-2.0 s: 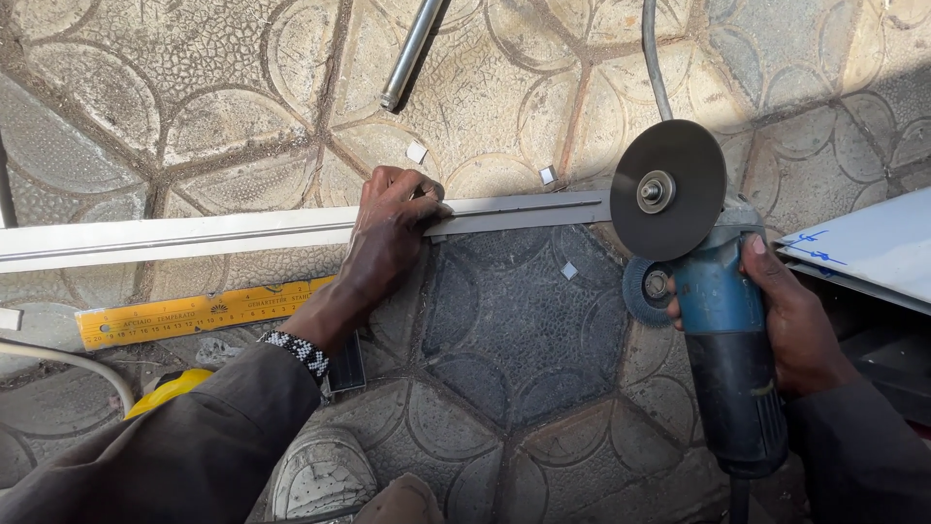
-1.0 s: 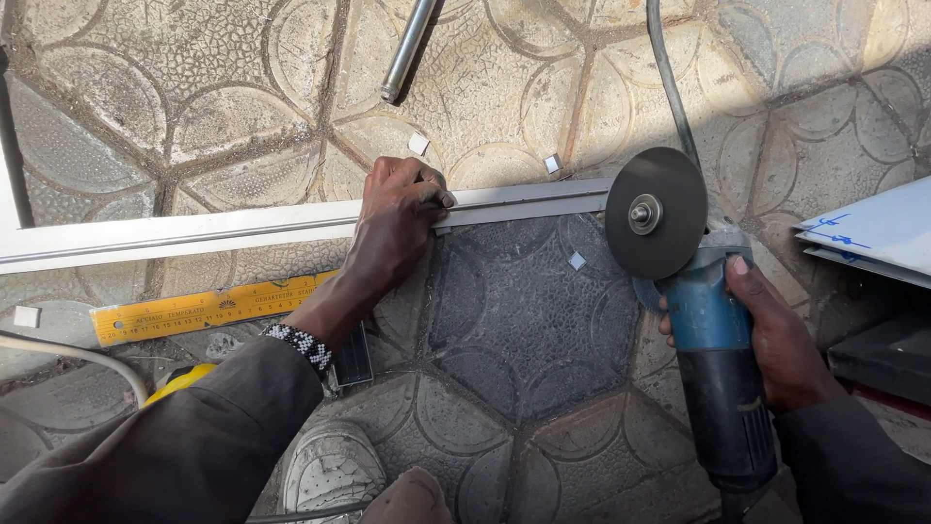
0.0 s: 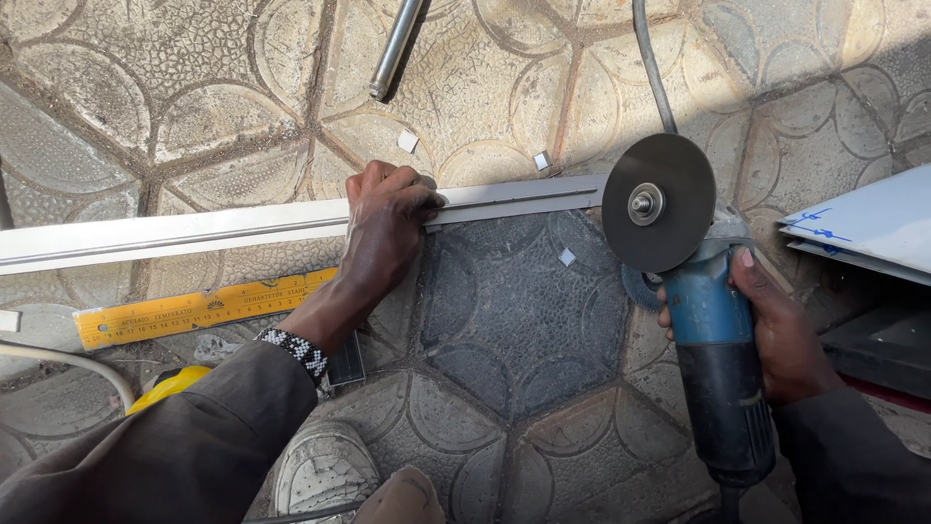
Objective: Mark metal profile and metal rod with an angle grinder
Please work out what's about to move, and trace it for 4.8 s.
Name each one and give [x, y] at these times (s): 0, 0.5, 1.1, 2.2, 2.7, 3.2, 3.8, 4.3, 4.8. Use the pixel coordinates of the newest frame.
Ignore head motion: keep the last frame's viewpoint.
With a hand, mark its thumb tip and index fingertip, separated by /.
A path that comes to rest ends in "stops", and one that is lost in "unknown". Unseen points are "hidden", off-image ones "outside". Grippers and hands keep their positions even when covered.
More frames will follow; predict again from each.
blue angle grinder with cutting disc: [706, 295] [707, 276] [676, 267] [688, 270] [679, 263] [682, 262] [679, 263] [752, 321] [743, 313]
long thin metal rod: [298, 226] [300, 270] [292, 272] [294, 273] [296, 272] [294, 272] [296, 273] [327, 233] [330, 229]
left hand: [433, 202]/[444, 209] [425, 262]/[444, 237] [420, 267]/[439, 249] [408, 274]/[436, 246] [424, 269]/[439, 250] [422, 273]/[442, 244] [418, 267]/[438, 249] [444, 209]/[463, 209] [437, 209]/[457, 209]
right hand: [743, 251]/[673, 267] [747, 223]/[673, 257] [696, 220]/[653, 238] [712, 223]/[670, 233] [701, 214]/[661, 229] [702, 213]/[662, 225] [702, 222]/[664, 221] [810, 286]/[718, 294] [801, 278]/[707, 293]

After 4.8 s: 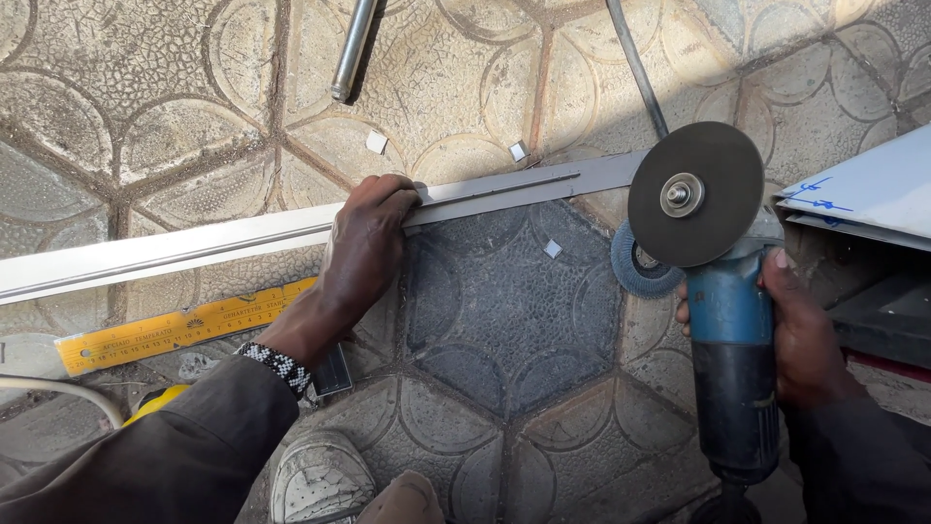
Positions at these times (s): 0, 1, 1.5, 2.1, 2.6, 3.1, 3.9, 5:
blue angle grinder with cutting disc: [724, 291] [709, 295] [709, 290] [705, 293] [697, 292] [692, 277] [657, 248] [689, 264]
long thin metal rod: [291, 234] [283, 236] [283, 235] [285, 237] [284, 235] [279, 275] [273, 293] [280, 286]
left hand: [401, 206]/[422, 205] [390, 214]/[419, 208] [394, 215]/[417, 213] [398, 211]/[418, 211] [399, 211]/[420, 211] [406, 253]/[408, 219] [396, 278]/[414, 243] [403, 266]/[417, 242]
right hand: [780, 251]/[688, 273] [763, 255]/[673, 281] [763, 248]/[678, 259] [756, 251]/[674, 264] [747, 250]/[667, 264] [731, 222]/[660, 248] [673, 189]/[629, 214] [734, 215]/[655, 239]

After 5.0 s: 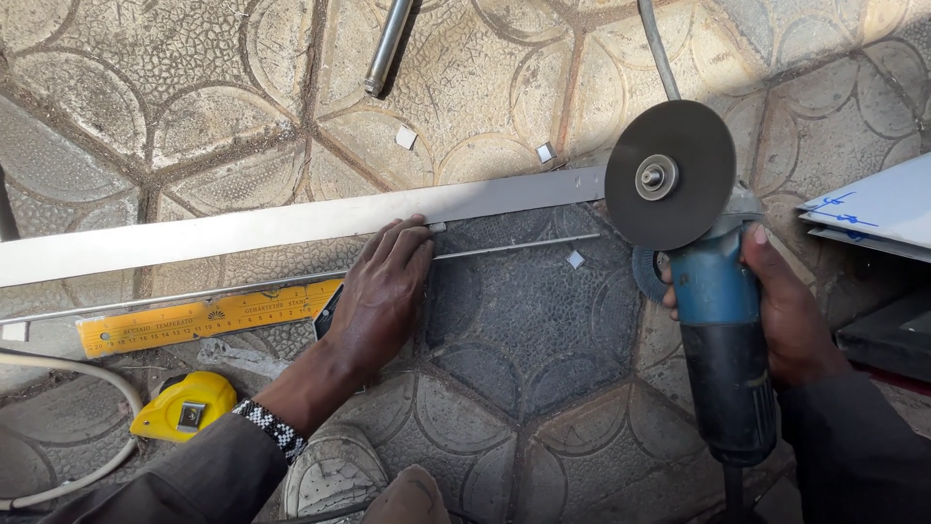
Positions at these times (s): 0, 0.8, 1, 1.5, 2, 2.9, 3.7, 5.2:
blue angle grinder with cutting disc: [708, 274] [773, 303] [765, 298] [754, 300] [744, 301] [741, 304] [714, 296] [619, 237]
long thin metal rod: [300, 278] [336, 223] [333, 224] [325, 224] [323, 227] [324, 228] [316, 228] [276, 237]
left hand: [421, 264]/[436, 240] [429, 209]/[450, 205] [433, 210]/[446, 210] [433, 204]/[455, 203] [443, 203]/[456, 201] [428, 212]/[455, 207] [443, 212]/[460, 200] [442, 215]/[453, 212]
right hand: [757, 226]/[673, 247] [841, 265]/[729, 278] [833, 259]/[722, 275] [819, 261]/[714, 272] [805, 260]/[706, 271] [804, 264]/[704, 271] [765, 246]/[672, 272] [634, 182]/[600, 203]

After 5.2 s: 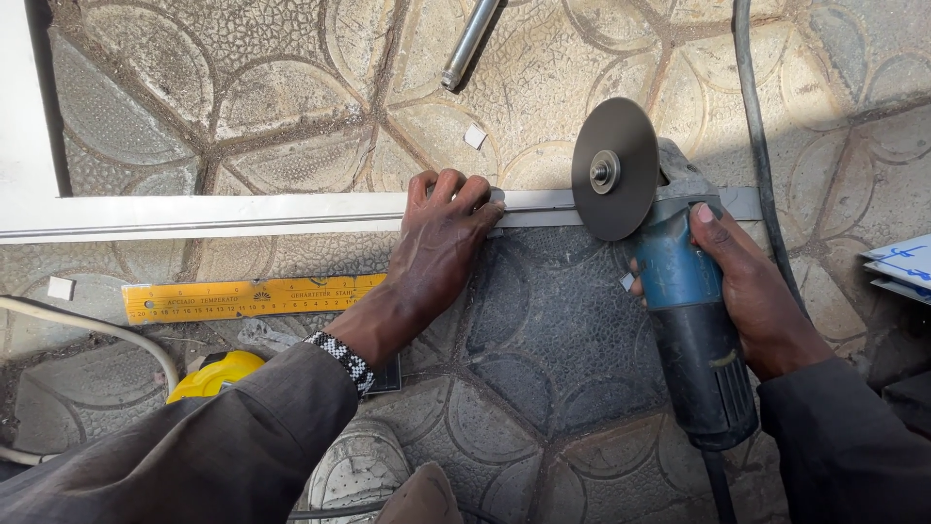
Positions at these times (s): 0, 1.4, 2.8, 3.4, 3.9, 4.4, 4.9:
blue angle grinder with cutting disc: [671, 263] [675, 299] [666, 294] [826, 334] [812, 343] [815, 341] [786, 350]
long thin metal rod: [313, 220] [317, 259] [316, 258] [358, 224] stops
left hand: [484, 217]/[495, 215] [467, 264]/[491, 220] [468, 260]/[490, 222] [488, 212]/[499, 216] [465, 230]/[500, 217] [460, 230]/[488, 223] [474, 206]/[491, 224]
right hand: [697, 209]/[653, 225] [703, 245]/[654, 268] [691, 247]/[655, 253] outside/[787, 298] [924, 336]/[771, 316] [922, 332]/[782, 302] [889, 338]/[745, 317]

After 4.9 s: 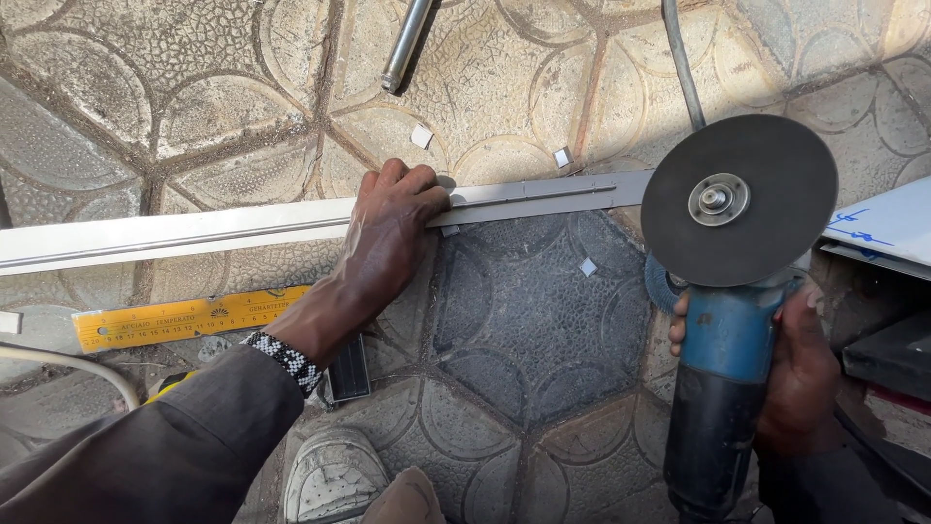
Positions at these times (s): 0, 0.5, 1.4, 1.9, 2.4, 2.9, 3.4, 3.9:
blue angle grinder with cutting disc: [727, 311] [658, 306] [599, 272] [598, 269] [621, 317] [672, 448] [634, 461] [605, 438]
long thin metal rod: [308, 224] [291, 232] [265, 262] [266, 263] [272, 267] [312, 226] [293, 217] [270, 219]
left hand: [424, 201]/[444, 217] [420, 217]/[441, 219] [416, 255]/[433, 238] [418, 254]/[432, 241] [432, 252]/[443, 241] [382, 221]/[406, 216] [403, 191]/[415, 185] [379, 191]/[405, 191]
right hand: [813, 289]/[690, 285] [713, 253]/[622, 282] [615, 226]/[587, 230] [615, 224]/[585, 223] [658, 273]/[595, 281] [726, 441]/[644, 431] [692, 471]/[607, 453] [670, 448]/[577, 427]

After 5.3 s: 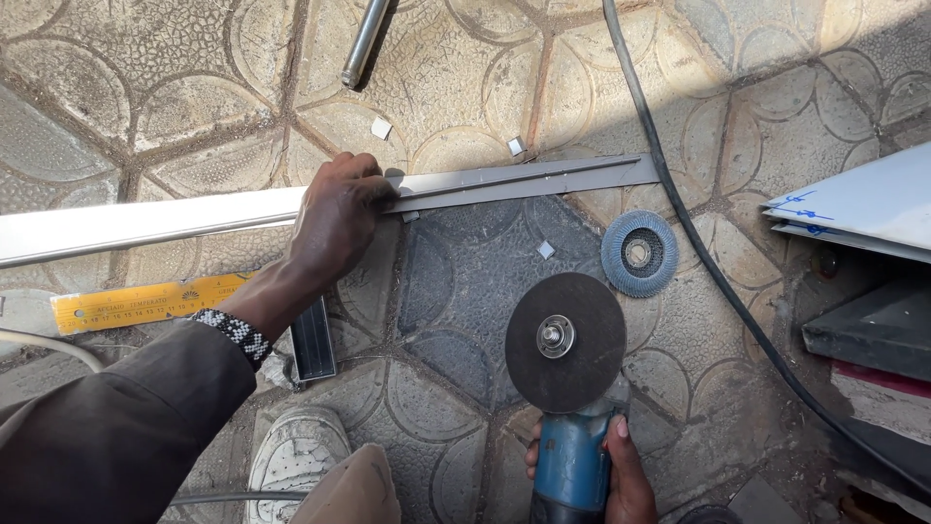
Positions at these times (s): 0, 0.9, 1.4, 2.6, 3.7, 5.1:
blue angle grinder with cutting disc: [570, 409] [582, 406] [566, 404] [562, 397] [679, 297] [664, 242]
long thin metal rod: [320, 211] [324, 214] [332, 210] [349, 203] [341, 214] [328, 218]
left hand: [394, 192]/[392, 203] [378, 205]/[392, 197] [402, 194]/[424, 192] [395, 194]/[429, 184] [374, 209]/[418, 208] [383, 218]/[421, 214]
right hand: [624, 417]/[547, 413] [636, 410]/[557, 404] [619, 408]/[542, 407] [613, 400]/[536, 399] [711, 241]/[656, 255] [673, 192]/[646, 201]

